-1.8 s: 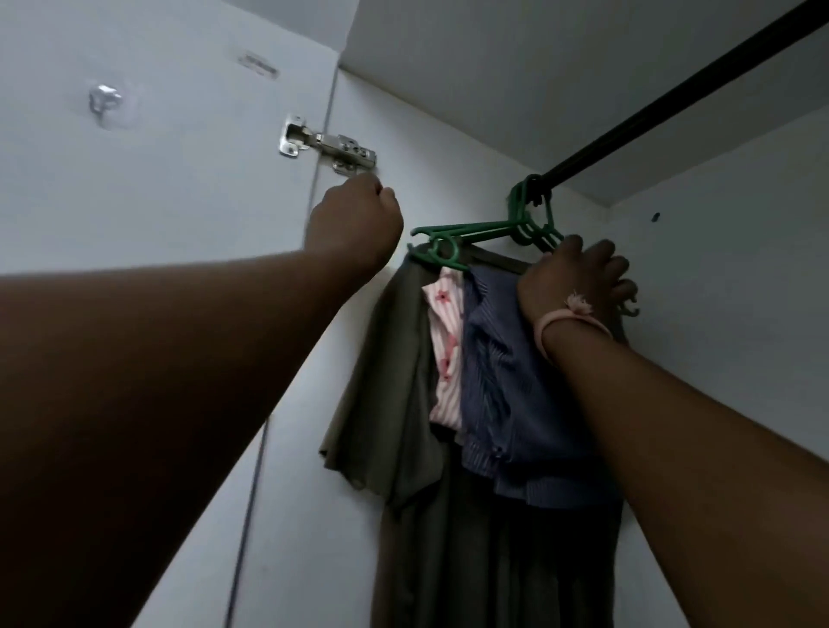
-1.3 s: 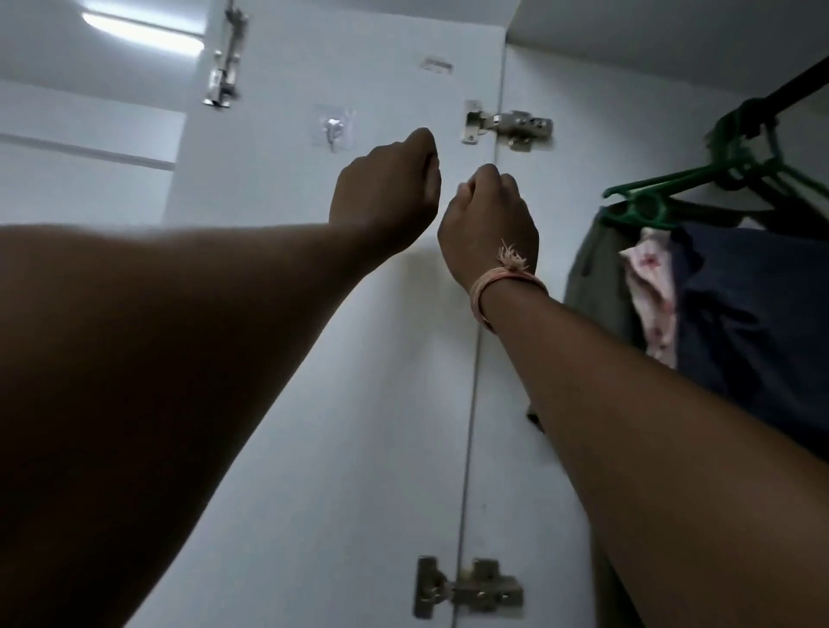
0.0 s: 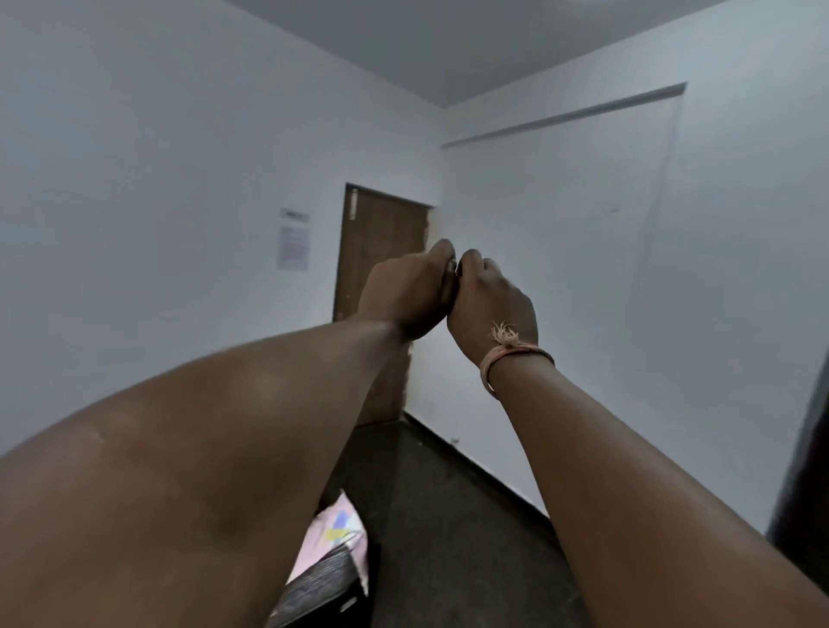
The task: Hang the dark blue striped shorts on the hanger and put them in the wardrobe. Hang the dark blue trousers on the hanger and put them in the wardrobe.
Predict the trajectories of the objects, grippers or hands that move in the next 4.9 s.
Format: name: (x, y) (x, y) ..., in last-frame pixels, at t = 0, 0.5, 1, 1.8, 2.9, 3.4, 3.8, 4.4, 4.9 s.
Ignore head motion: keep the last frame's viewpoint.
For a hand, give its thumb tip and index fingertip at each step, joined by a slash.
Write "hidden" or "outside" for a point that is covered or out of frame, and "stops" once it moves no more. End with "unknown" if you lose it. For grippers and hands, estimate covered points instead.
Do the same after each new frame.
left hand: (455, 260)/(443, 269) (293, 324)/(286, 329) (226, 355)/(224, 361) (32, 417)/(31, 417) outside outside outside outside outside
right hand: (468, 282)/(467, 274) (337, 323)/(343, 324) (272, 352)/(273, 356) (80, 404)/(80, 409) outside outside outside outside outside

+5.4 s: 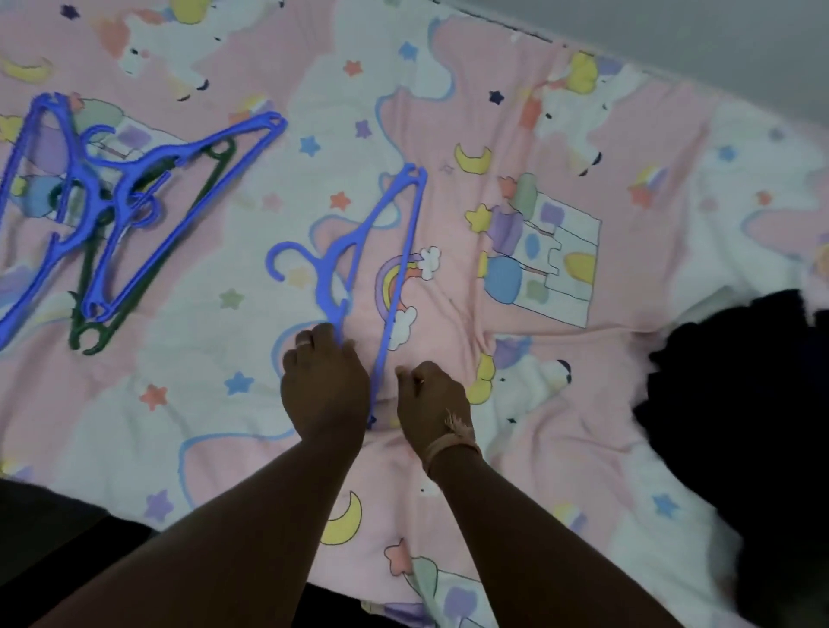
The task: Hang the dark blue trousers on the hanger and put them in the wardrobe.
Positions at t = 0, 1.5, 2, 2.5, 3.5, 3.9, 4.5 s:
blue plastic hanger: (363, 282) hidden (357, 265) stops
dark blue trousers: (725, 395) (760, 371) (755, 398) outside hidden hidden hidden
left hand: (347, 345)/(331, 336) (773, 354)/(753, 357) unknown
right hand: (403, 365)/(412, 390) outside outside outside unknown

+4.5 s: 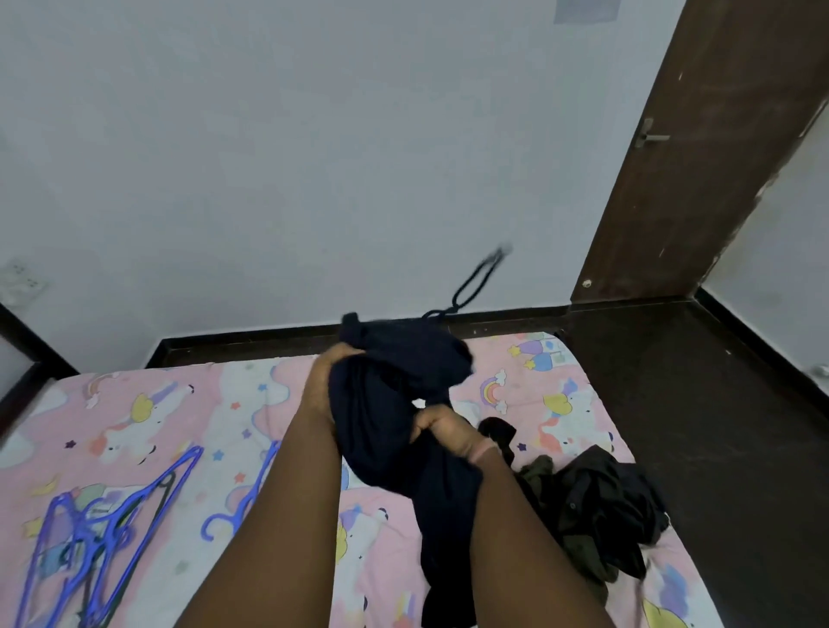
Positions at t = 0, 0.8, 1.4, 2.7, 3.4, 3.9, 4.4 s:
dark blue trousers: (402, 414) (358, 437) (366, 443) (343, 346) (323, 242) (311, 177) (294, 169)
left hand: (364, 347)/(379, 352) (338, 370)/(347, 368) (360, 365)/(369, 330) (198, 280)/(206, 281) (189, 131)/(181, 115) outside outside
right hand: (402, 437)/(391, 433) (357, 390)/(355, 392) (372, 352)/(362, 337) (438, 210)/(418, 200) (424, 71)/(421, 51) outside outside

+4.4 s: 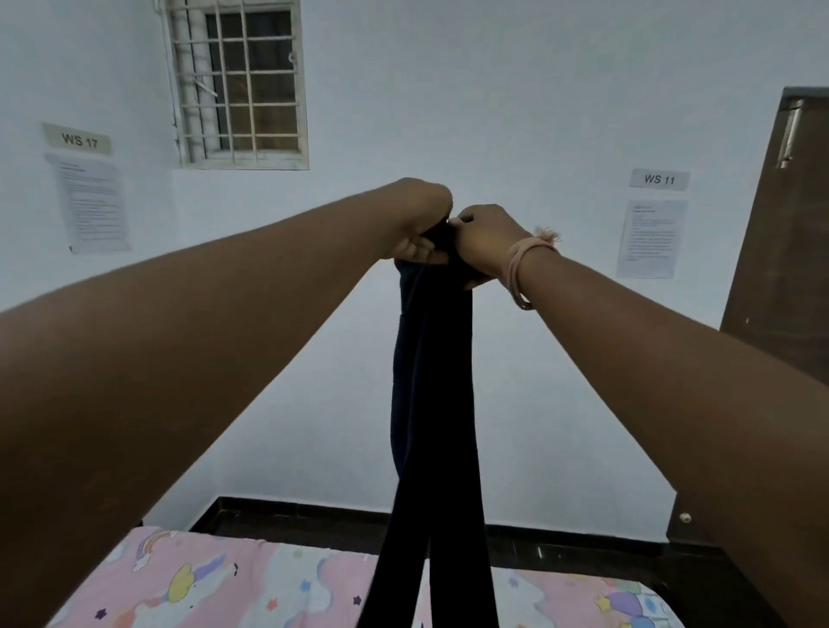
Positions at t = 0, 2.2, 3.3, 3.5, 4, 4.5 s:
dark blue trousers: (435, 421) (447, 564) (415, 591) outside outside outside
left hand: (436, 224)/(447, 234) (377, 402)/(390, 404) (373, 574)/(380, 566) outside outside outside
right hand: (450, 227)/(445, 244) (496, 429)/(490, 414) (458, 582)/(457, 566) outside outside outside

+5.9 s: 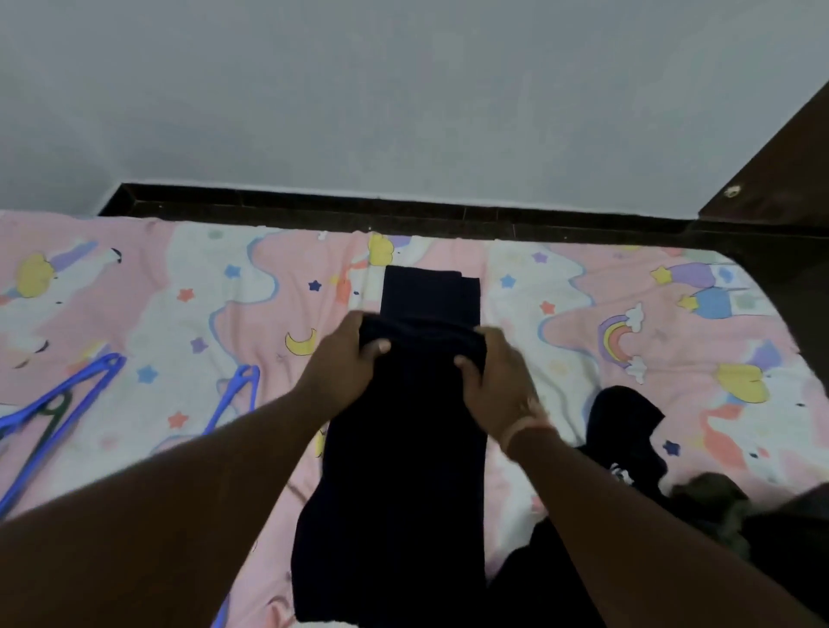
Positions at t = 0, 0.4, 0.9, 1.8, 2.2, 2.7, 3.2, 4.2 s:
blue plastic hanger: (233, 404) (233, 404) (233, 404) (233, 404) (233, 404) (233, 404) (196, 504) outside
dark blue trousers: (404, 447) (408, 410) (411, 396) (407, 471) (408, 467) (410, 461) (395, 484) (398, 464)
left hand: (384, 340)/(378, 327) (391, 264)/(355, 244) (358, 478)/(347, 493) (352, 617)/(333, 599) (355, 603)/(341, 543) (307, 556)/(309, 524) (196, 567)/(207, 579) (375, 608)/outside
right hand: (462, 359)/(472, 338) (445, 275)/(491, 245) (455, 474)/(486, 471) (483, 606)/(495, 607) (480, 602)/(487, 622) (405, 558)/(434, 532) (315, 562)/(310, 553) outside

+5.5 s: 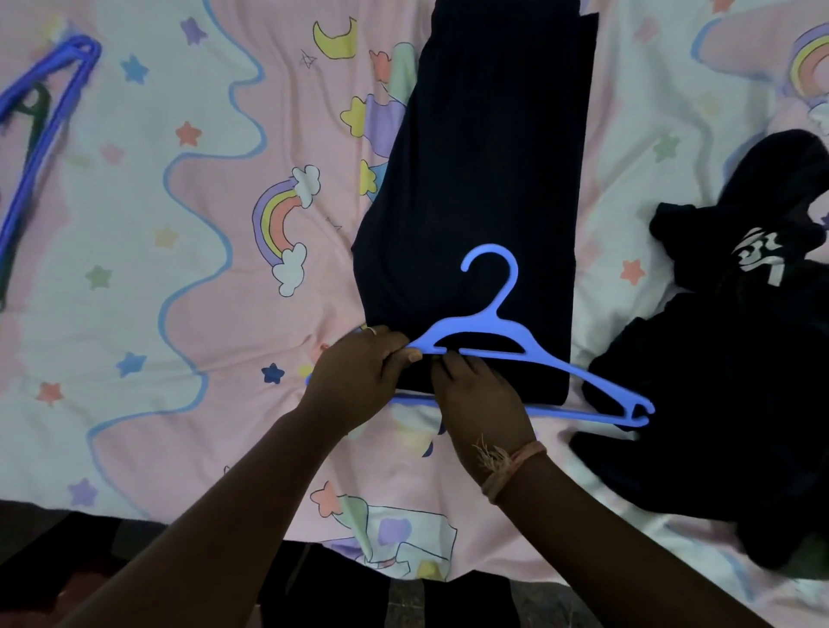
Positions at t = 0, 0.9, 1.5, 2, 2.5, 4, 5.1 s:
blue plastic hanger: (482, 352) (510, 272) (513, 154) (530, 114) outside hidden hidden
dark blue trousers: (482, 194) (487, 169) (491, 207) (474, 235) (519, 63) hidden hidden
left hand: (408, 342)/(401, 357) (420, 261)/(432, 261) (433, 174)/(444, 166) (432, 122)/(448, 133) outside unknown
right hand: (460, 399)/(445, 375) (451, 314)/(454, 307) (426, 342)/(435, 346) (408, 385)/(426, 373) outside unknown

